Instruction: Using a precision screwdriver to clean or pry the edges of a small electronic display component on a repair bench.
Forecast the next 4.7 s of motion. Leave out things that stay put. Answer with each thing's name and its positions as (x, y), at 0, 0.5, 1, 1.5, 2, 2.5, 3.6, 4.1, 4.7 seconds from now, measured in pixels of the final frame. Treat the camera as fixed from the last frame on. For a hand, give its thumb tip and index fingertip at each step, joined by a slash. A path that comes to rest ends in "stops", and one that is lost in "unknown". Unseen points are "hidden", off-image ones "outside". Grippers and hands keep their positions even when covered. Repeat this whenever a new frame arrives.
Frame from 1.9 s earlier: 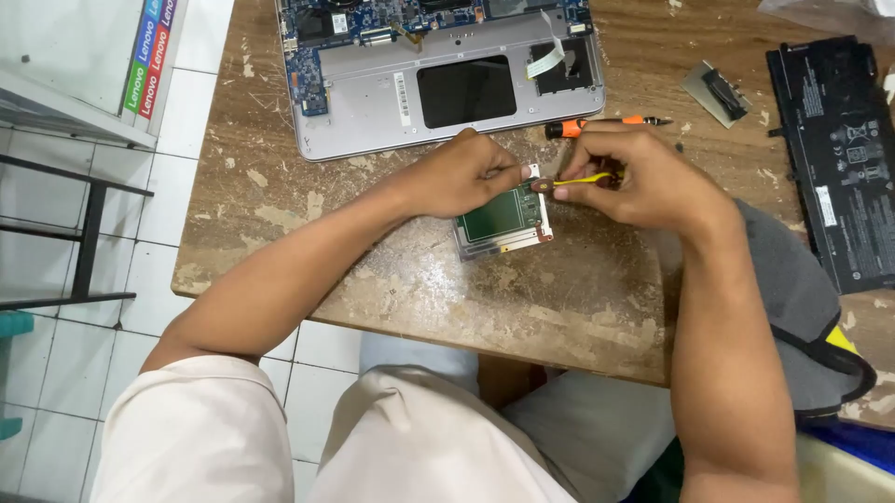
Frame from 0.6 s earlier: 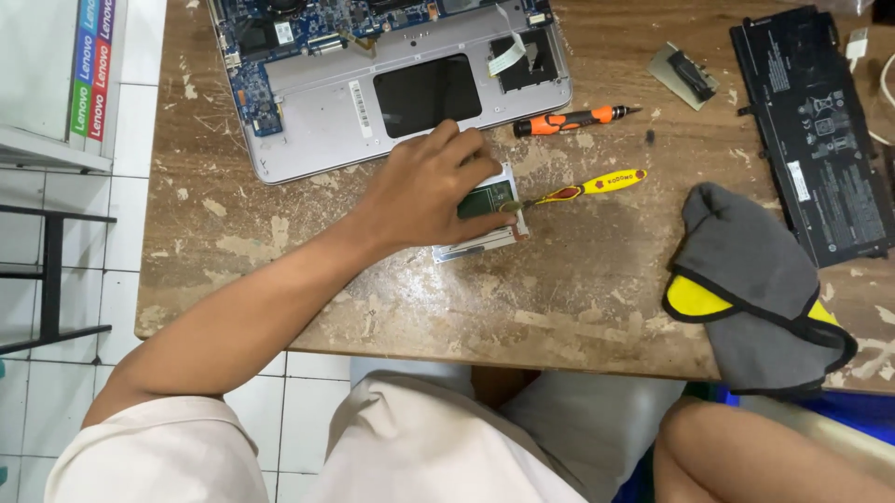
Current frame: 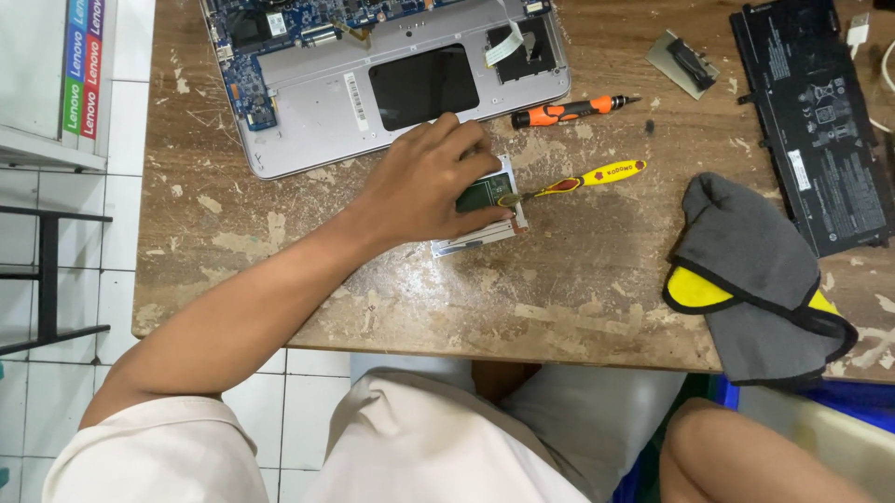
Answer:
left hand: (509, 216)/(490, 170) (509, 219)/(491, 169) (491, 200)/(495, 174) (486, 189)/(498, 176) (486, 186)/(492, 178) (471, 186)/(485, 179) (471, 185)/(487, 177) (472, 188)/(485, 178) (476, 197)/(484, 178)

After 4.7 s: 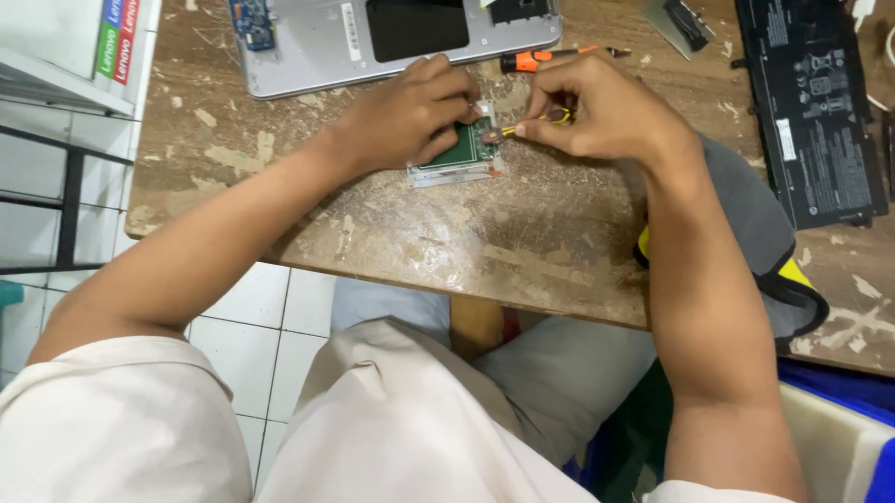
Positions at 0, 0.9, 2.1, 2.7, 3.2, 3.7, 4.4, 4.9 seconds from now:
left hand: (459, 134)/(468, 116) (484, 156)/(475, 118) (475, 122)/(501, 113) (474, 117)/(503, 111) (471, 119)/(505, 113) (469, 119)/(504, 113) (464, 114)/(506, 113) (462, 112)/(504, 112)
right hand: (519, 132)/(533, 131) (525, 140)/(552, 138) (507, 132)/(541, 132) (509, 128)/(548, 127) (505, 127)/(533, 129) (505, 132)/(542, 132) (501, 129)/(534, 131) (503, 121)/(539, 124)

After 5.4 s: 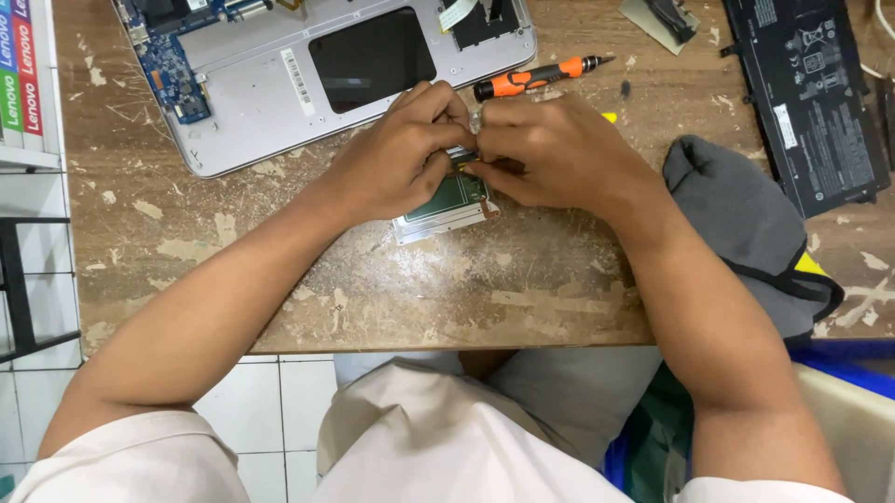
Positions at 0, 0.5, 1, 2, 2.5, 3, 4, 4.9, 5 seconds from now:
left hand: (439, 154)/(472, 153) (444, 155)/(480, 152) (442, 152)/(486, 146) (483, 237)/(495, 140) (481, 235)/(494, 125) (478, 234)/(486, 125) (480, 232)/(490, 117) (476, 236)/(490, 104) (477, 236)/(492, 103)
right hand: (477, 163)/(504, 164) (476, 164)/(512, 167) (496, 158)/(535, 162) (485, 156)/(525, 159) (487, 161)/(525, 161) (487, 162)/(524, 163) (490, 165)/(530, 165) stops

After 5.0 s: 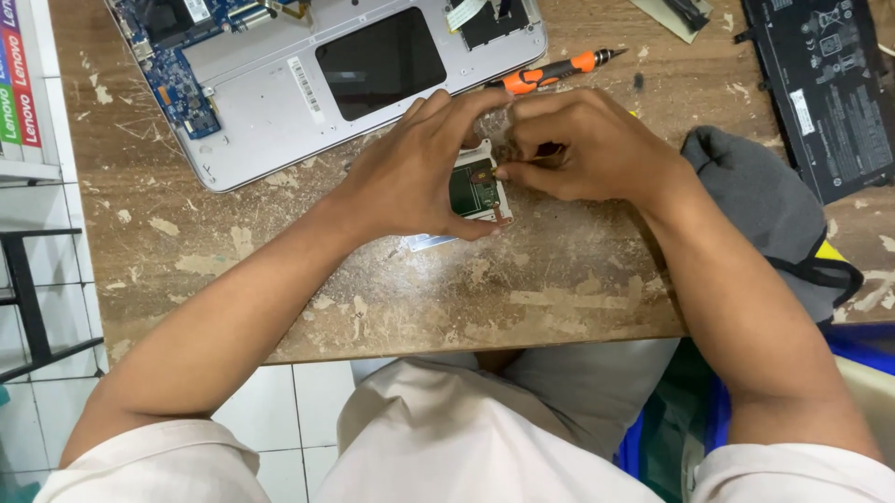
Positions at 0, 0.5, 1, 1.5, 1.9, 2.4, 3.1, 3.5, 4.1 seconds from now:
right hand: (500, 170)/(550, 166) (491, 169)/(532, 169) (493, 165)/(532, 165) (497, 160)/(538, 161) (508, 157)/(561, 152) (504, 160)/(555, 151) (501, 160)/(555, 152) (483, 167)/(534, 159) (489, 159)/(537, 158)

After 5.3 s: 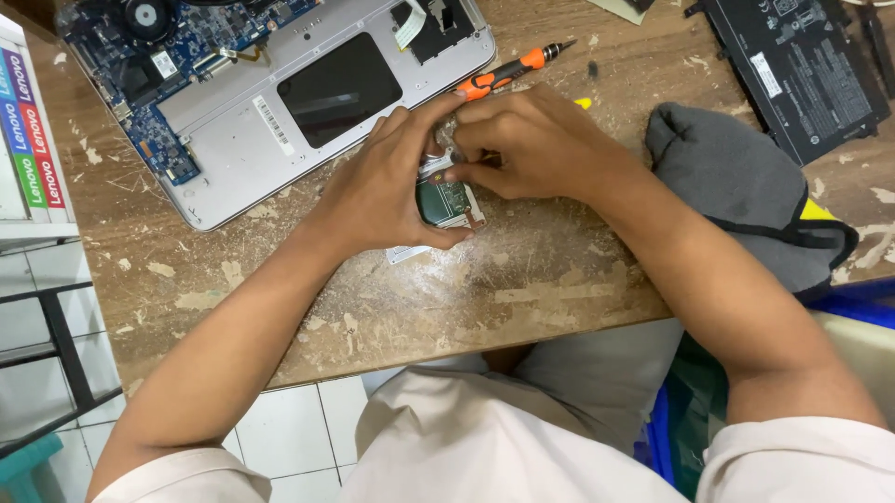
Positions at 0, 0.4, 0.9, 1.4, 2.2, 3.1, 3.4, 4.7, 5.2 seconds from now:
yellow and red toothbrush: (510, 144) (527, 136) (525, 130) (520, 136) (518, 141) (521, 136) (518, 132) (527, 134) (526, 137)
right hand: (452, 173)/(496, 163) (469, 167)/(519, 149) (468, 166)/(517, 147) (458, 167)/(512, 153) (459, 172)/(502, 162) (469, 166)/(514, 152) (459, 161)/(508, 148) (471, 165)/(521, 147) (468, 171)/(518, 152)

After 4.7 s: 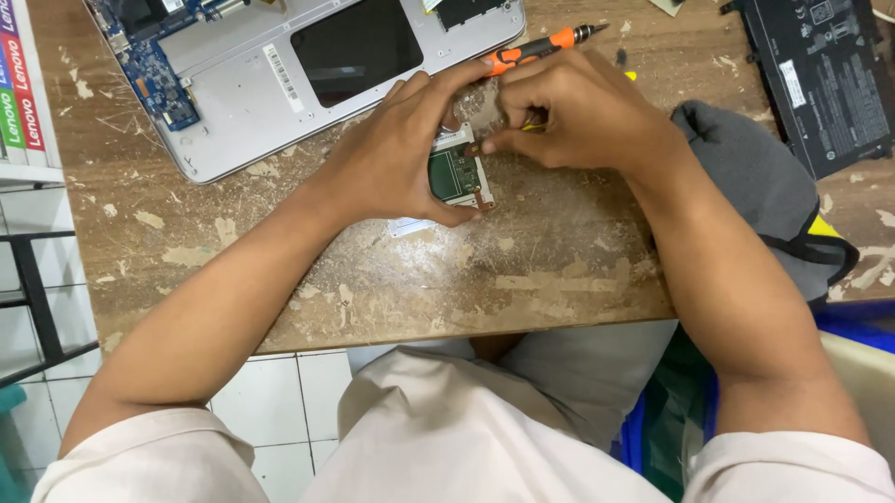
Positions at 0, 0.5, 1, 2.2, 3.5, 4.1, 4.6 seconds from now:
yellow and red toothbrush: (547, 119) (545, 123) (540, 122) (538, 129) (536, 137) (530, 120) (534, 129)
right hand: (485, 146)/(540, 132) (481, 151)/(535, 137) (477, 150)/(534, 134) (479, 160)/(535, 144) (476, 170)/(529, 153) (469, 142)/(520, 134) (472, 155)/(531, 139)

